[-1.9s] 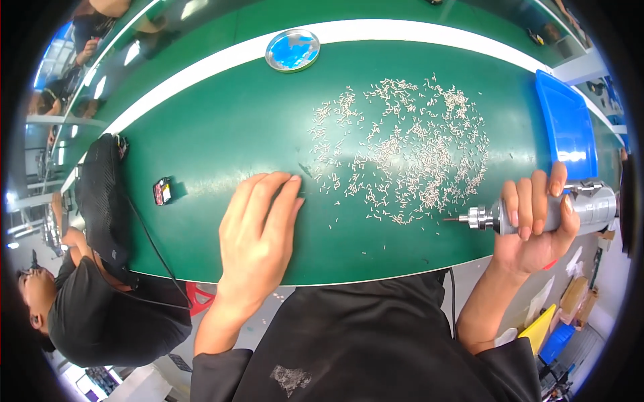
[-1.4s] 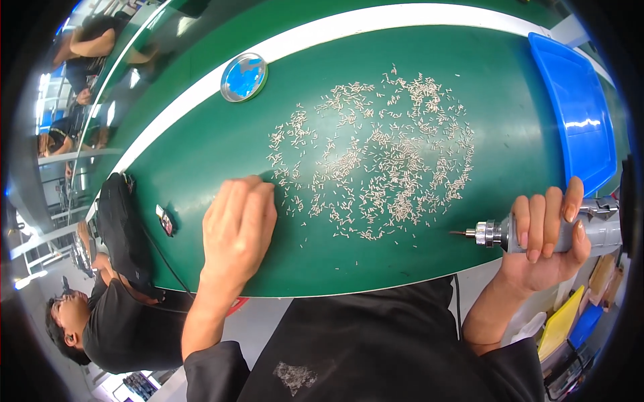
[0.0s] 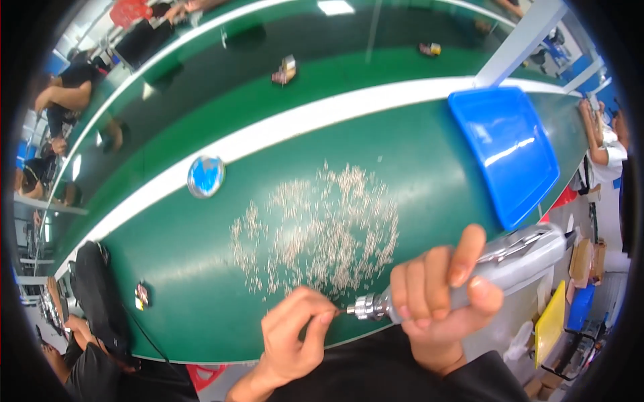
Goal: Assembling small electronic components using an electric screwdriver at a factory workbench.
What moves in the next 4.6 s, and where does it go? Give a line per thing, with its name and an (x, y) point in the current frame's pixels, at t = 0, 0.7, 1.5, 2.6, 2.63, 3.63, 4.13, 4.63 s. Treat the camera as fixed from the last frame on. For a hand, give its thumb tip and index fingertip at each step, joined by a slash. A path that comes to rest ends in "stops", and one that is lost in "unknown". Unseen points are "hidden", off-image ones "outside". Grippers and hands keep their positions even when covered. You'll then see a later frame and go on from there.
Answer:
grey electric screwdriver: (463, 281) (499, 246) (508, 265) (503, 273) (503, 273) (528, 247) (527, 253) (521, 266)
small black electronic module: (285, 70) (274, 62) hidden (501, 228) (501, 228) (479, 244) (474, 247) (472, 248)
left hand: (329, 308)/(330, 313) (278, 96)/(264, 77) (436, 233)/(452, 209) (444, 264)/(450, 247) (445, 264)/(450, 248) (418, 279)/(440, 258) (419, 281)/(442, 257) (430, 283)/(449, 256)
right hand: (485, 285)/(464, 278) (509, 231)/(497, 232) (499, 262)/(491, 261) (493, 264)/(473, 265) (493, 264)/(473, 266) (551, 241)/(536, 234) (554, 244)/(541, 237) (559, 256)/(549, 250)

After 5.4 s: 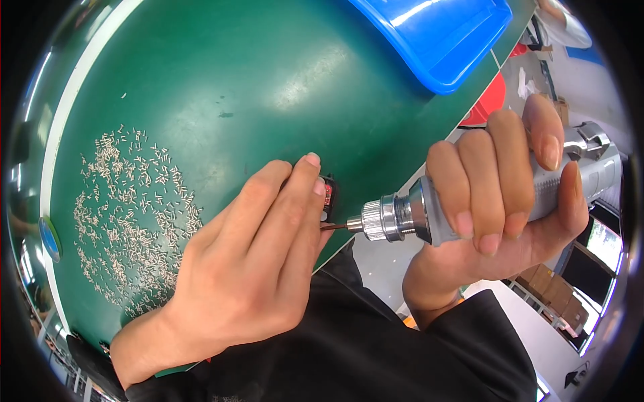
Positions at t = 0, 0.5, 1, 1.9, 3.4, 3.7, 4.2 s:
grey electric screwdriver: (488, 196) (487, 187) (492, 170) (511, 216) (381, 151) (378, 161) (371, 179)
small black electronic module: (327, 199) (327, 201) (325, 202) (319, 213) (86, 339) stops
left hand: (287, 225)/(306, 184) (299, 245)/(306, 189) (292, 233)/(302, 187) (298, 232)/(304, 190) (115, 329)/(93, 324) (138, 314)/(125, 313) (125, 322)/(120, 327)
right hand: (579, 182)/(555, 163) (578, 164)/(552, 140) (566, 151)/(537, 133) (534, 213)/(451, 177) (408, 102)/(382, 98) (412, 114)/(390, 112) (405, 124)/(381, 120)

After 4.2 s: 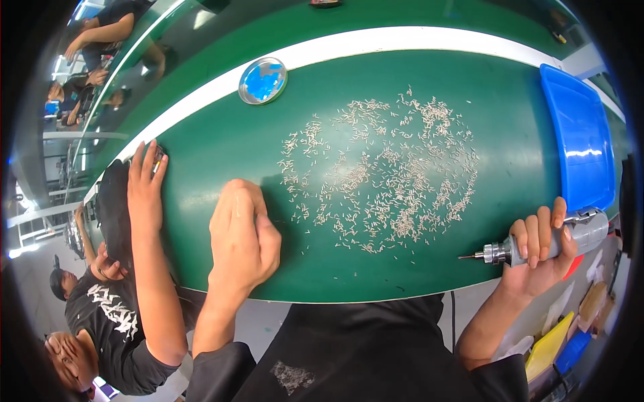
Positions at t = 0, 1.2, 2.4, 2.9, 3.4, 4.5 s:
grey electric screwdriver: (545, 241) (502, 267) (548, 258) (557, 281) (540, 284) (581, 267)
small black electronic module: (325, 2) hidden (282, 10) (519, 214) (510, 238) (492, 255)
left hand: (262, 213)/(262, 213) (375, 273)/(388, 268) (284, 22)/(274, 11) (487, 215)/(524, 200) (497, 238)/(511, 224) (481, 250)/(497, 240)
right hand: (567, 226)/(561, 221) (588, 258)/(580, 237) (568, 248)/(557, 245) (562, 276)/(556, 271) (526, 280)/(521, 273) (602, 273)/(595, 261)

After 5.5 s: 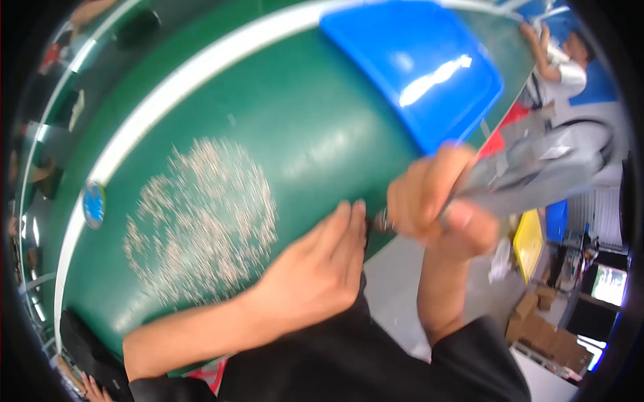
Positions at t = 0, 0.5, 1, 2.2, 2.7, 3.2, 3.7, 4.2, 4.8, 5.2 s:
grey electric screwdriver: (493, 186) (432, 176) (393, 193) (401, 193) (401, 190) (395, 190) (397, 194) (393, 193) (383, 253) (382, 276)
small black electronic module: (366, 229) (186, 270) (94, 345) stops
left hand: (337, 261)/(347, 227) (164, 300)/(157, 276) (126, 271)/(110, 255) (152, 232)/(145, 226) (157, 241)/(151, 230) (161, 231)/(153, 225) (164, 217)/(158, 212) (165, 258)/(161, 257) (246, 321)/(254, 319) (253, 316)/(264, 314)
right hand: (450, 209)/(428, 206) (437, 172)/(414, 175) (407, 166)/(395, 167) (404, 169)/(388, 170) (404, 164)/(391, 165) (404, 166)/(393, 168) (405, 165)/(392, 169) (400, 176)/(384, 178) (404, 230)/(369, 233) (409, 253)/(375, 249)

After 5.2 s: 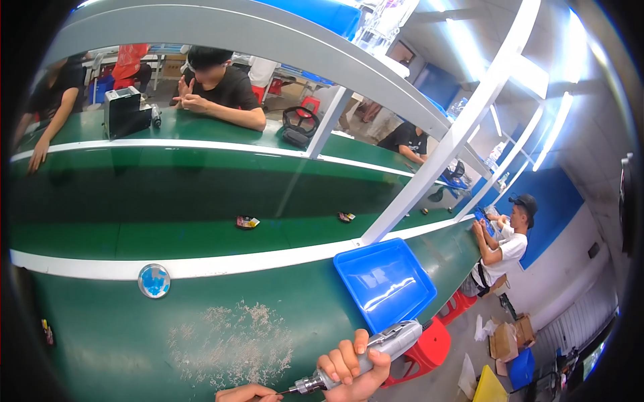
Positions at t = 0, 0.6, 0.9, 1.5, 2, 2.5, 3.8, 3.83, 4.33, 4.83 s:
grey electric screwdriver: (362, 360) (358, 361) (359, 361) (353, 361) (350, 351) (351, 368) (368, 386) (367, 387) (395, 368) (385, 358)
small black electronic module: (247, 222) (247, 222) (247, 222) (247, 222) (247, 222) (219, 209) (340, 368) (339, 368) (330, 378) (324, 382)
left hand: (274, 395)/(279, 399) (272, 398)/outside (273, 397)/outside (284, 395)/(281, 391) (206, 257)/(197, 248) (212, 227)/(215, 214) (309, 384)/(320, 372) (309, 385)/(319, 373) (303, 387)/(316, 374) (303, 387)/(318, 374)
right hand: (373, 349)/(360, 350) (370, 354)/(357, 355) (370, 354)/(357, 356) (377, 339)/(366, 342) (365, 338)/(357, 339) (359, 359)/(348, 360) (362, 382)/(348, 382) (362, 381)/(348, 382) (423, 353)/(404, 354) (412, 347)/(390, 346)

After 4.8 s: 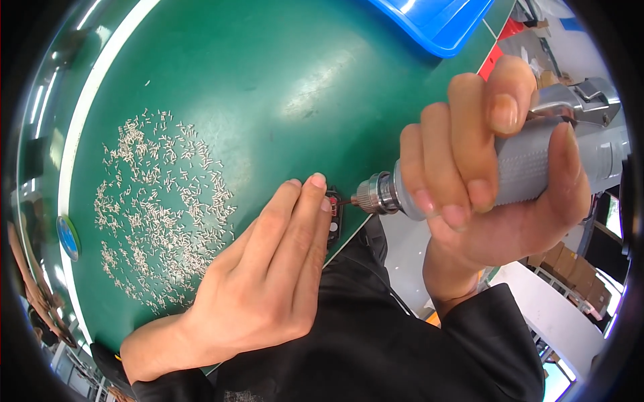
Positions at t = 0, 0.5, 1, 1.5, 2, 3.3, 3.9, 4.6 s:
grey electric screwdriver: (493, 166) (479, 187) (472, 212) (436, 105) (415, 114) (350, 226) (364, 253) (349, 214)
small black electronic module: (333, 215) (334, 212) (178, 300) (127, 327) (119, 352) stops
left hand: (296, 235)/(312, 202) (296, 240)/(312, 205) (314, 263)/(311, 228) (136, 339)/(102, 329) (118, 277)/(103, 263) (238, 285)/(239, 278) (241, 307)/(243, 302) (236, 311)/(182, 306)
right hand: (573, 139)/(517, 121) (581, 161)/(511, 176) (532, 226)/(513, 164) (448, 65)/(433, 65) (437, 63)/(424, 67) (420, 179)/(341, 155) (434, 188)/(371, 195) (452, 106)/(385, 127)

